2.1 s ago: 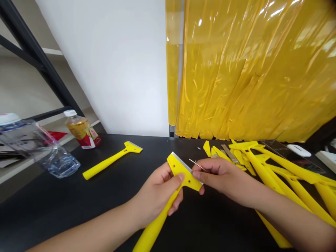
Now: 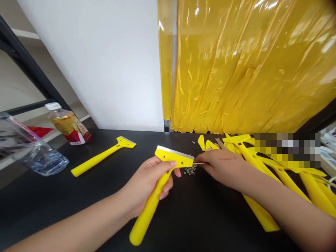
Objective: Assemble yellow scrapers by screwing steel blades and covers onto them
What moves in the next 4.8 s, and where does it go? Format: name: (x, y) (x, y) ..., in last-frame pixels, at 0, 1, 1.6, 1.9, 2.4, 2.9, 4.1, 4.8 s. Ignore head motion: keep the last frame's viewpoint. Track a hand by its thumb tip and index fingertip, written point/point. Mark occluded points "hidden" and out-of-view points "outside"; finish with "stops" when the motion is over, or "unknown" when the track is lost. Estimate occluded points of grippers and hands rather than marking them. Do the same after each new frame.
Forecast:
yellow scraper with steel blade: (161, 184) (160, 184) (159, 185) (159, 185) (159, 184) (159, 185) (162, 195) (158, 184)
small screwdriver with red and dark handle: (206, 164) (203, 163) (209, 156) (207, 157) stops
left hand: (176, 160)/(178, 174) (175, 160)/(177, 174) (176, 161)/(176, 175) (175, 161)/(174, 172) (176, 160)/(177, 166) (176, 160)/(177, 169) (180, 171)/(180, 183) (175, 161)/(175, 174)
right hand: (203, 163)/(196, 164) (202, 164)/(202, 168) (196, 154)/(193, 164) (194, 152)/(194, 167) (195, 153)/(195, 169) (195, 153)/(199, 171) (191, 174)/(192, 173) (194, 154)/(199, 172)

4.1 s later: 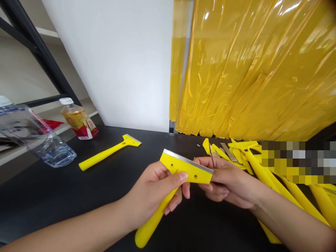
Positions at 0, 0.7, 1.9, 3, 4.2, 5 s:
yellow scraper with steel blade: (169, 195) (165, 184) (164, 189) stops
small screwdriver with red and dark handle: (213, 161) (214, 160) (216, 157) (213, 146) (213, 146) (213, 152)
small steel screw: hidden hidden hidden hidden (198, 144) (185, 154)
left hand: (189, 173)/(188, 185) (183, 162)/(182, 175) (183, 161)/(182, 177) (181, 162)/(175, 182) (181, 159)/(177, 179) (178, 160)/(175, 169)
right hand: (198, 176)/(199, 175) (202, 156)/(206, 175) (195, 160)/(196, 168) (218, 152)/(216, 148) (216, 147)/(211, 145) (221, 154)/(217, 150)

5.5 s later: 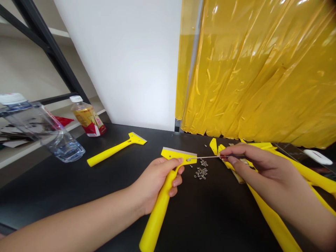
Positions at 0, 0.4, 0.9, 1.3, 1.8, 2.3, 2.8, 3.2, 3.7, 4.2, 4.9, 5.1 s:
yellow scraper with steel blade: (167, 188) (168, 188) (167, 188) (167, 188) (169, 190) (170, 190) (170, 190) (171, 189) (171, 188) (169, 190) (171, 193) (170, 194)
small screwdriver with red and dark handle: (220, 157) (221, 158) (222, 156) (222, 158) (221, 172) (225, 170) (226, 171) (227, 172) (225, 174) (223, 176) stops
small steel screw: (188, 160) (190, 161) (188, 160) (188, 160) (191, 165) (191, 164) (192, 164) (193, 164) (194, 165) (193, 167) (196, 169) (195, 170)
left hand: (183, 160)/(180, 170) (185, 161)/(183, 172) (184, 160)/(181, 170) (184, 160)/(181, 171) (189, 163)/(184, 180) (188, 162)/(184, 179) (188, 162)/(184, 179) (189, 163)/(184, 179) (189, 162)/(184, 181) (190, 164)/(182, 181) (191, 167)/(183, 184) (191, 167)/(183, 184)
right hand: (228, 160)/(223, 155) (225, 161)/(220, 155) (231, 160)/(225, 155) (229, 161)/(223, 156) (230, 185)/(224, 177) (235, 180)/(228, 174) (234, 179)/(230, 177) (236, 181)/(232, 181) (235, 183)/(230, 182) (235, 190)/(226, 180) (234, 184)/(228, 177) (233, 189)/(232, 179)

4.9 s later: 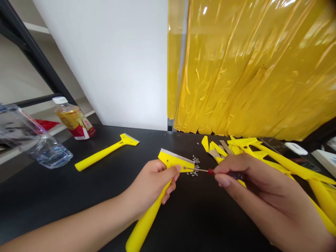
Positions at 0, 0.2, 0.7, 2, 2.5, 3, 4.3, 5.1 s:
yellow scraper with steel blade: (162, 193) (162, 193) (162, 193) (160, 190) (159, 185) (160, 169) (163, 177) (172, 187)
small screwdriver with red and dark handle: (211, 172) (210, 173) (213, 175) (208, 169) (208, 171) (216, 151) (212, 163) (210, 164)
small steel screw: (185, 167) (184, 168) (184, 169) (181, 165) (180, 161) (175, 149) (184, 157) (198, 176)
left hand: (182, 166)/(175, 182) (182, 166)/(174, 182) (182, 167)/(174, 184) (180, 164)/(173, 179) (178, 160)/(169, 180) (168, 148)/(172, 156) (172, 152)/(175, 161) (184, 164)/(189, 177)
right hand: (219, 179)/(214, 172) (219, 183)/(218, 174) (221, 180)/(224, 175) (216, 176)/(213, 171) (210, 176)/(217, 184) (215, 158)/(217, 158) (214, 162)/(199, 158) (205, 165)/(207, 170)

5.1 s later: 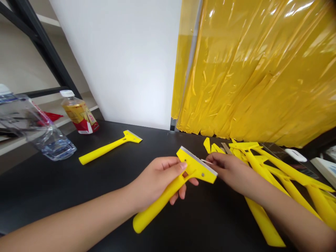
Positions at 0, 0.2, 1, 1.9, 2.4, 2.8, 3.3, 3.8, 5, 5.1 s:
yellow scraper with steel blade: (177, 184) (184, 200) (185, 199) (188, 208) (184, 192) (184, 193) (183, 192) (168, 169) stops
small screwdriver with red and dark handle: (212, 165) (222, 167) (219, 170) (213, 172) (220, 164) (219, 168) (222, 168) (228, 150) (225, 149) (225, 149)
small steel screw: (203, 174) (214, 199) (213, 200) (218, 213) (210, 192) (210, 193) (211, 190) (189, 153) stops
left hand: (190, 163)/(193, 176) (202, 180)/(202, 194) (202, 183)/(201, 196) (205, 190)/(206, 206) (198, 176)/(198, 188) (198, 177)/(193, 186) (198, 175)/(194, 176) (176, 147)/(173, 155) stops
right hand: (207, 165)/(209, 171) (202, 169)/(203, 177) (206, 170)/(202, 181) (201, 179)/(195, 186) (207, 166)/(196, 176) (206, 173)/(196, 171) (208, 172)/(203, 176) (226, 153)/(225, 148) (221, 146)/(223, 150) (221, 146)/(223, 150)

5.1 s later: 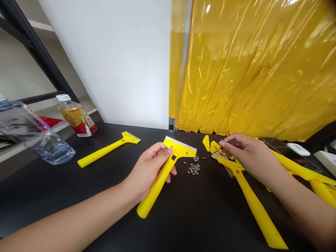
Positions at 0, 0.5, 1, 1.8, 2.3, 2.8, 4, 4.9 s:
yellow scraper with steel blade: (166, 170) (166, 170) (166, 170) (166, 170) (174, 191) stops
small screwdriver with red and dark handle: (224, 146) (223, 147) (225, 148) (225, 149) (225, 153) (219, 157) (218, 157) (217, 160)
small steel screw: (187, 153) (187, 153) (187, 154) (188, 154) (201, 185) (205, 191) stops
small steel screw: hidden hidden hidden (213, 157) (194, 168) (190, 172) stops
left hand: (174, 147)/(171, 157) (174, 147)/(171, 157) (174, 148)/(171, 157) (174, 148)/(172, 157) (188, 169)/(188, 176) (190, 173)/(190, 181) (191, 173)/(192, 181) (190, 172)/(189, 180)
right hand: (218, 143)/(221, 147) (218, 143)/(221, 148) (220, 144)/(224, 149) (221, 145)/(225, 149) (230, 146)/(228, 149) (222, 151)/(221, 152) (221, 152)/(220, 153) (219, 155)/(220, 157)

